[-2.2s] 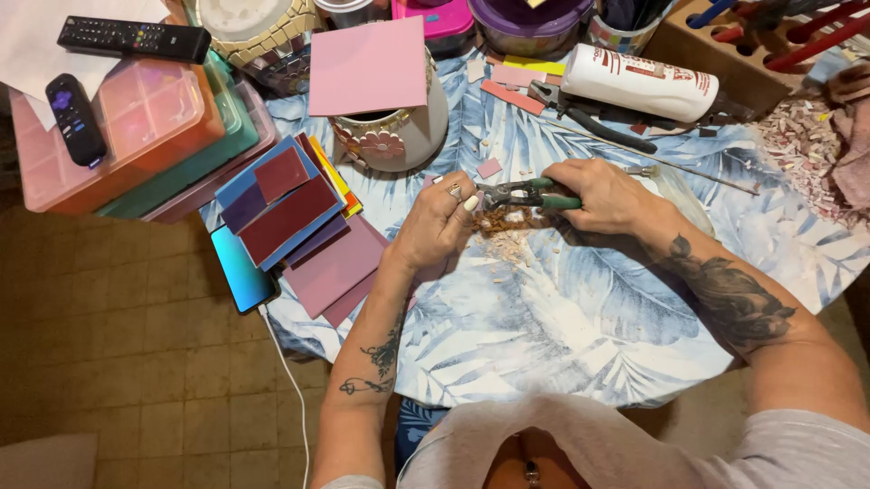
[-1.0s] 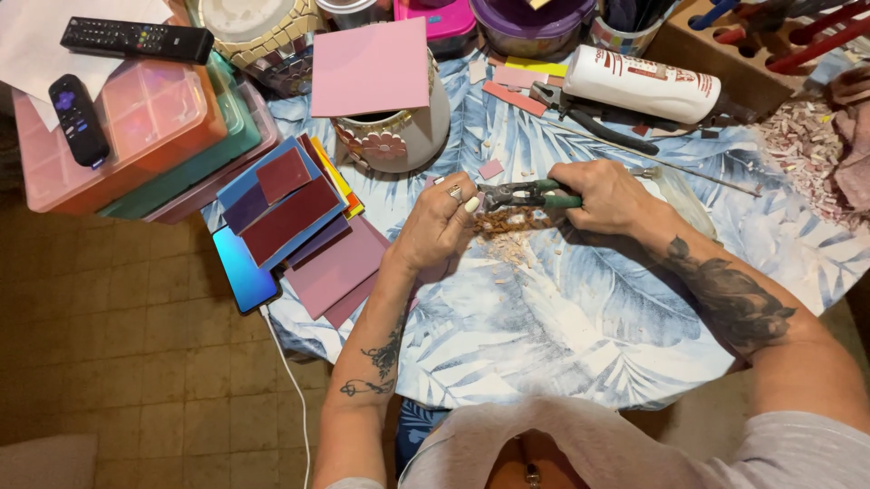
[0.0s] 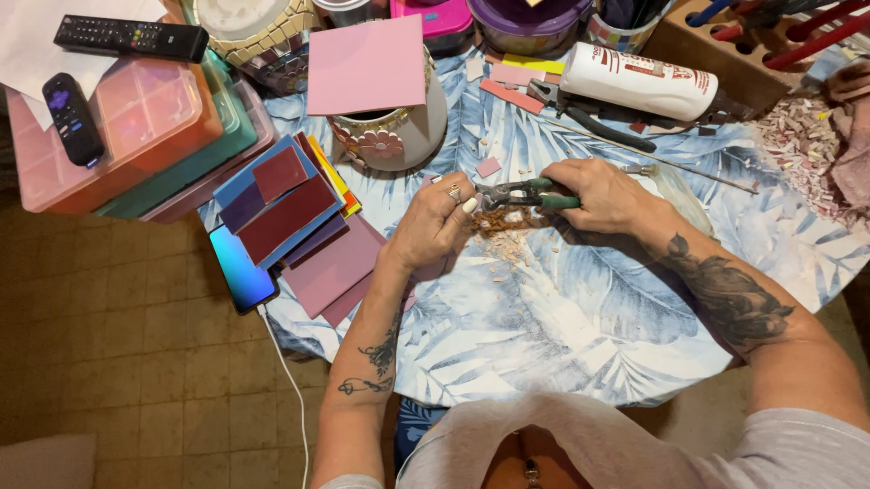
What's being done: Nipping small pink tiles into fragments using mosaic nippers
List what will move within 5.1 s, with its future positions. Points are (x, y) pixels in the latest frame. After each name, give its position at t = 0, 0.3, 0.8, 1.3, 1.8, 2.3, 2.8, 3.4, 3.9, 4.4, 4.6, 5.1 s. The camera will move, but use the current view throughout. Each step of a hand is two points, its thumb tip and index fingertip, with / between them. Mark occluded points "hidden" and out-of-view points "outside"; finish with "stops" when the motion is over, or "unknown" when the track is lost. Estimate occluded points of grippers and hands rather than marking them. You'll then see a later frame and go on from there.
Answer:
green-handled mosaic nippers: (526, 194) (526, 194) (526, 193) (564, 139) (547, 145) (545, 150) (540, 157) (545, 176) (550, 168) (545, 178) (553, 180) (540, 169)
small petal-shaped pink tile piece: (478, 197) (478, 197) (478, 198) (470, 191) (473, 182) (476, 180) (479, 182) (522, 201) (517, 194) (509, 198) (500, 191) (475, 189)
left hand: (474, 199)/(469, 213) (472, 199)/(470, 212) (472, 198)/(471, 213) (471, 184)/(468, 203) (472, 196)/(474, 168) (471, 199)/(474, 161) (478, 189)/(480, 164) (513, 203)/(508, 197) (512, 204)/(510, 190) (504, 195)/(512, 193) (488, 188)/(510, 191) (474, 188)/(473, 204)
right hand: (548, 204)/(545, 187) (551, 208)/(540, 183) (552, 207)/(538, 183) (553, 175)/(537, 176) (539, 183)/(528, 183) (536, 187)/(526, 184) (524, 188)/(524, 187) (521, 205)/(528, 176) (524, 207)/(528, 173) (515, 216)/(523, 172) (519, 215)/(523, 179) (546, 195)/(536, 165)

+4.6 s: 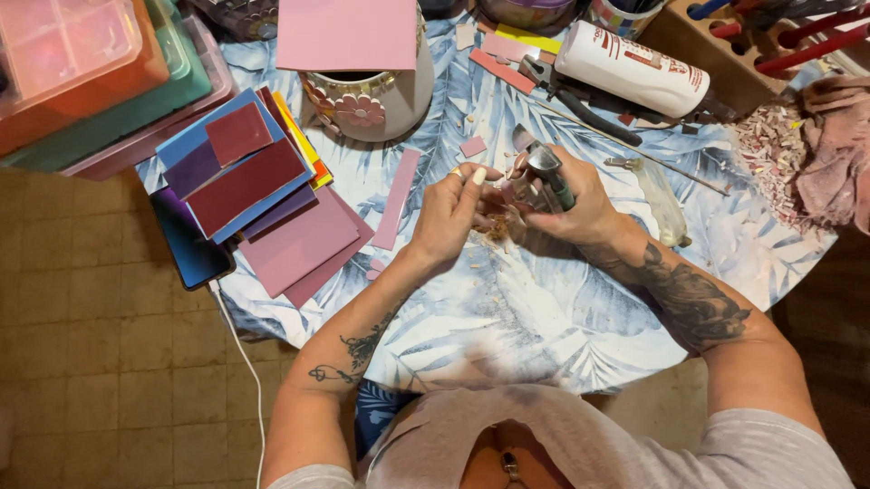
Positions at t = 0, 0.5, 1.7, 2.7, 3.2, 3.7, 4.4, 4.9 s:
green-handled mosaic nippers: (549, 171) (535, 157) (515, 181) stops
small petal-shaped pink tile piece: (492, 178) (465, 173) (462, 182) stops
left hand: (481, 174)/(501, 178) (465, 173)/(462, 189) (457, 170)/(451, 192) stops
right hand: (510, 205)/(518, 167) (538, 185)/(531, 152) (544, 199)/(529, 171) (543, 198)/(530, 176) (542, 200)/(527, 171) (542, 196)/(532, 178) (544, 198)/(527, 170) (542, 199)/(525, 170)

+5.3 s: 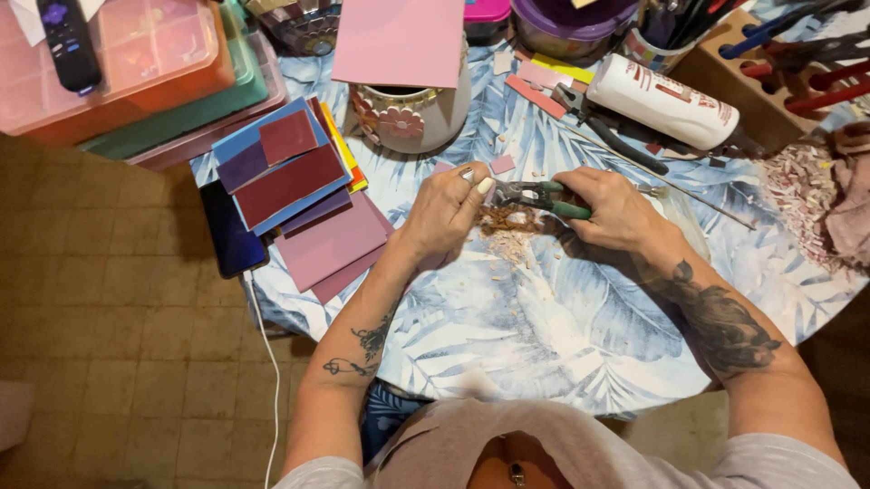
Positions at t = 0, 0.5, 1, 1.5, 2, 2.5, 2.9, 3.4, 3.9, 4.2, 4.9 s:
right hand: (566, 219)/(551, 183) (566, 216)/(555, 189) (559, 206)/(567, 202) (565, 218)/(553, 185) (561, 217)/(555, 193) (562, 216)/(550, 187) (562, 221)/(548, 189) (568, 216)/(559, 193) (566, 211)/(557, 182) (565, 211)/(559, 184) (568, 214)/(559, 189)

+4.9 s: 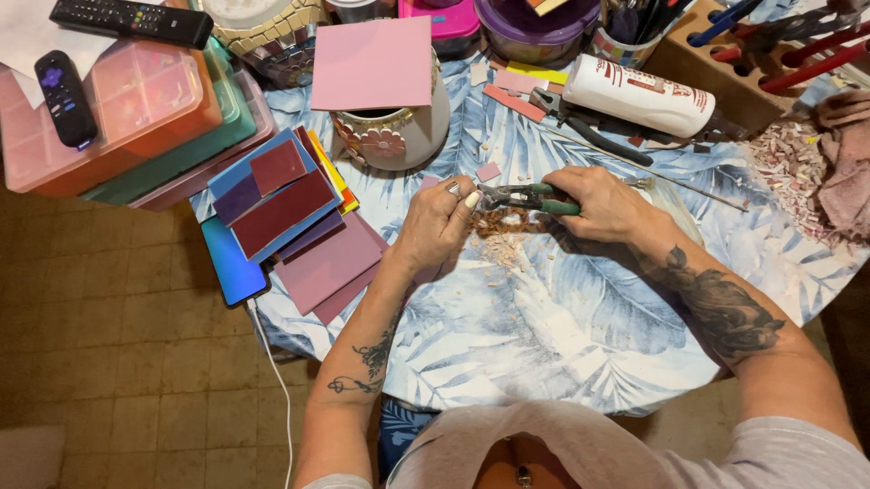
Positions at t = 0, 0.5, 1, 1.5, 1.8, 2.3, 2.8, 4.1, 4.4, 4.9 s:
left hand: (473, 195)/(471, 208) (472, 195)/(470, 210) (473, 206)/(472, 215) (471, 209)/(472, 216) (471, 209)/(472, 217) (475, 216)/(473, 220) (469, 197)/(472, 204) stops

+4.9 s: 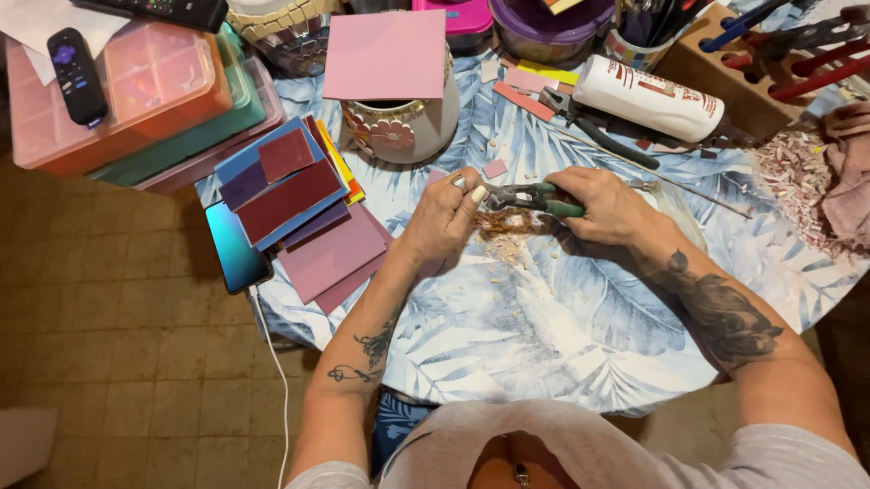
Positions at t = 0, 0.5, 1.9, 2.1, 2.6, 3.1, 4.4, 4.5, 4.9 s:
green-handled mosaic nippers: (533, 198) (530, 202) (530, 197) (533, 198) (531, 199) (530, 201) (557, 147) stops
left hand: (478, 189)/(479, 203) (481, 197)/(475, 209) (479, 184)/(482, 201) (484, 188)/(483, 206) (482, 189)/(480, 206) (480, 186)/(478, 205) (486, 203)/(488, 181) (488, 201)/(490, 176) (488, 205)/(491, 174)
right hand: (561, 215)/(546, 187) (561, 219)/(544, 190) (558, 210)/(560, 203) (557, 215)/(549, 193) (557, 216)/(546, 190) (551, 207)/(559, 203) (553, 188)/(546, 189) (551, 188)/(545, 189) (547, 193)/(547, 200)

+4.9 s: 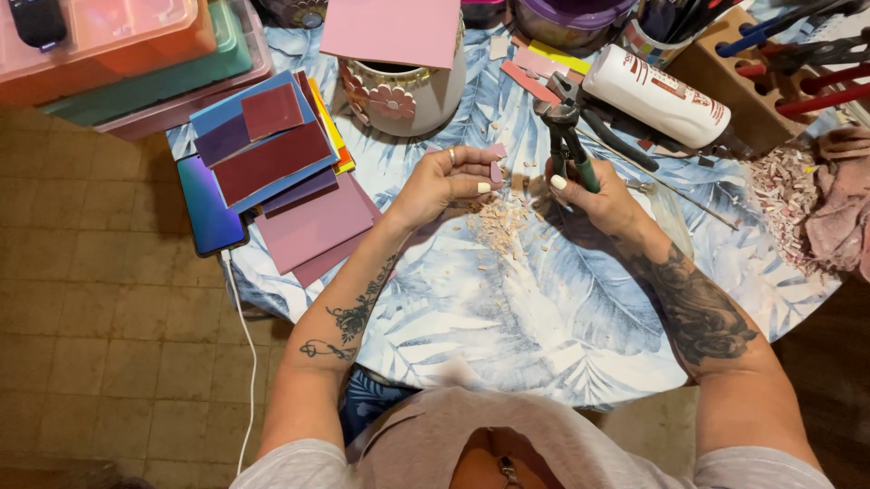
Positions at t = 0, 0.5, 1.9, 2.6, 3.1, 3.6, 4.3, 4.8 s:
green-handled mosaic nippers: (565, 139) (562, 156) (539, 185) (582, 128) (582, 127) (574, 133) (559, 143) (553, 156)
small petal-shaped pink tile piece: (496, 173) (489, 168) (491, 184) (480, 164) (484, 167) (429, 164) (391, 305) (383, 291)
left hand: (490, 189)/(496, 157) (484, 179)/(487, 150) (485, 185)/(463, 156) (469, 161)/(485, 148) (472, 179)/(485, 151) (430, 169)/(424, 162) (394, 319)/(374, 301) (379, 301)/(370, 296)
right hand: (551, 183)/(549, 191) (555, 186)/(551, 171) (564, 204)/(555, 176) (567, 166)/(562, 173) (567, 167)/(557, 168) (554, 177)/(553, 180) (542, 184)/(546, 192) (539, 194)/(541, 188)

